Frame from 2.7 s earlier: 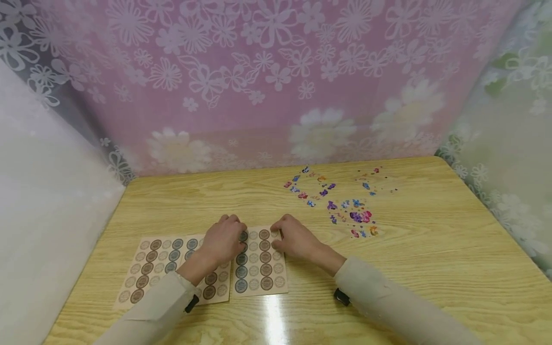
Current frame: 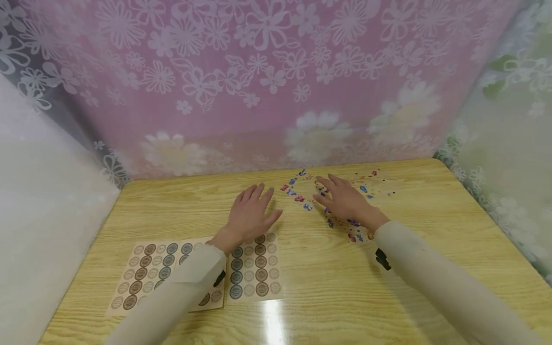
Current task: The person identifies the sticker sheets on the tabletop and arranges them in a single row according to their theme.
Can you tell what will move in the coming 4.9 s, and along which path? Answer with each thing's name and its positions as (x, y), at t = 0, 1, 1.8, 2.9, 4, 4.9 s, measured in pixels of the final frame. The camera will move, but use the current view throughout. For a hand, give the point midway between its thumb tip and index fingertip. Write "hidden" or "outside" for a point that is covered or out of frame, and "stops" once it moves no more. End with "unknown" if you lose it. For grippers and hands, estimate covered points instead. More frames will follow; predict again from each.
left hand: (283, 199) (289, 188) (293, 190) (293, 188) (291, 188) (289, 183)
right hand: (321, 187) (309, 175) (305, 176) (303, 176) (303, 179) (314, 172)

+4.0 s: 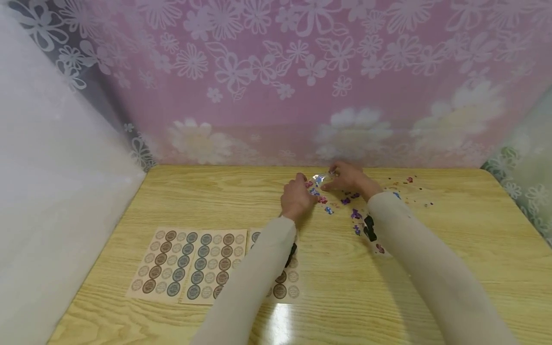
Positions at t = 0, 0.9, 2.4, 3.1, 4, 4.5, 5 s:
clear sticker sheet with colorful figures around an empty center: (331, 194) (338, 195) (334, 267) stops
left hand: (318, 188) (316, 183) (317, 244) (315, 248) (316, 249) (316, 249) (322, 241)
right hand: (331, 179) (345, 173) (352, 246) (350, 250) (351, 251) (351, 251) (356, 242)

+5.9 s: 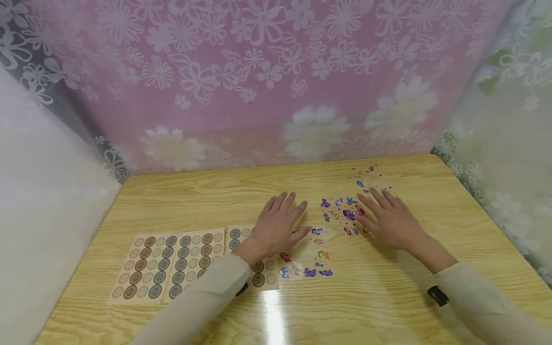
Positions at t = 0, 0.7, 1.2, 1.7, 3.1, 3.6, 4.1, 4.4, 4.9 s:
clear sticker sheet with dense purple, pink and blue figures: (345, 217) (345, 217) (345, 217) (346, 216) (347, 217) (348, 217) (351, 212) (362, 218) (361, 240)
left hand: (314, 214) (328, 205) (331, 200) (332, 204) (333, 203) (333, 201) (337, 192) (343, 200) (339, 218)
right hand: (364, 208) (370, 200) (361, 200) (358, 202) (360, 202) (362, 200) (368, 193) (375, 198) (374, 216)

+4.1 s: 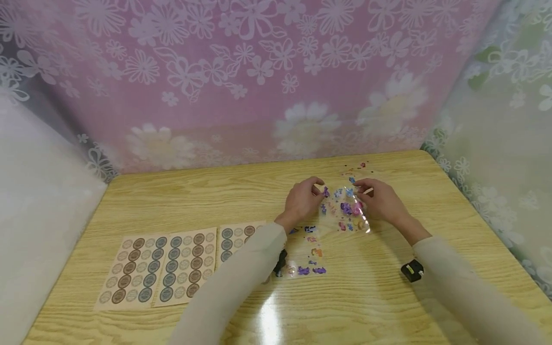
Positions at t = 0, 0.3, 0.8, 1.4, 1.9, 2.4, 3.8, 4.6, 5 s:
clear sticker sheet with dense purple, pink and blue figures: (344, 210) (354, 216) (354, 237) (352, 243) stops
left hand: (330, 190) (335, 197) (332, 216) (331, 222) (329, 227) (327, 226) (332, 221) (339, 193) (343, 189)
right hand: (361, 190) (367, 195) (366, 214) (364, 220) (362, 222) (362, 223) (363, 221) (379, 188) (381, 174)

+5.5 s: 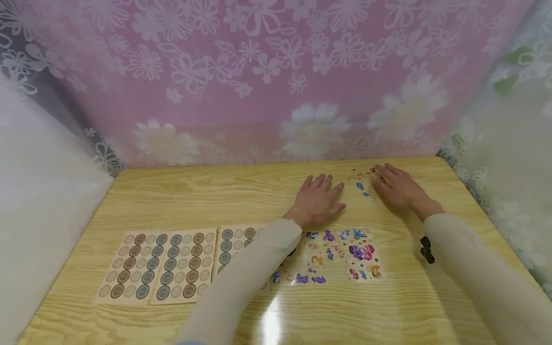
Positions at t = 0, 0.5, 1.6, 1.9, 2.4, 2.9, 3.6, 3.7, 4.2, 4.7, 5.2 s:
mostly empty clear sticker sheet with a few small stickers: (373, 183) hidden (311, 208) (313, 207) (315, 207) (315, 208) (316, 207) (316, 207) (316, 206) (324, 201) (370, 210)

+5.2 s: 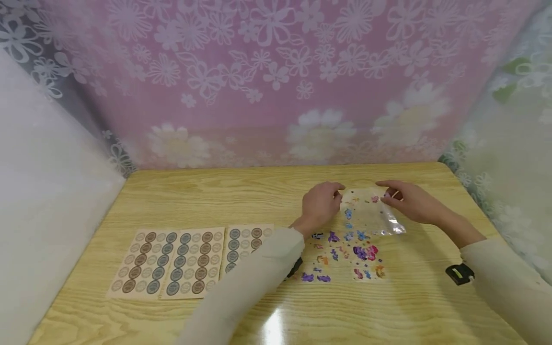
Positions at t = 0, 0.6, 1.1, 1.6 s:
mostly empty clear sticker sheet with a few small stickers: (373, 211) (411, 247) (415, 253) (415, 255)
left hand: (348, 191) (388, 220) (389, 229) (386, 232)
right hand: (383, 191) (422, 223) (426, 231) (426, 233)

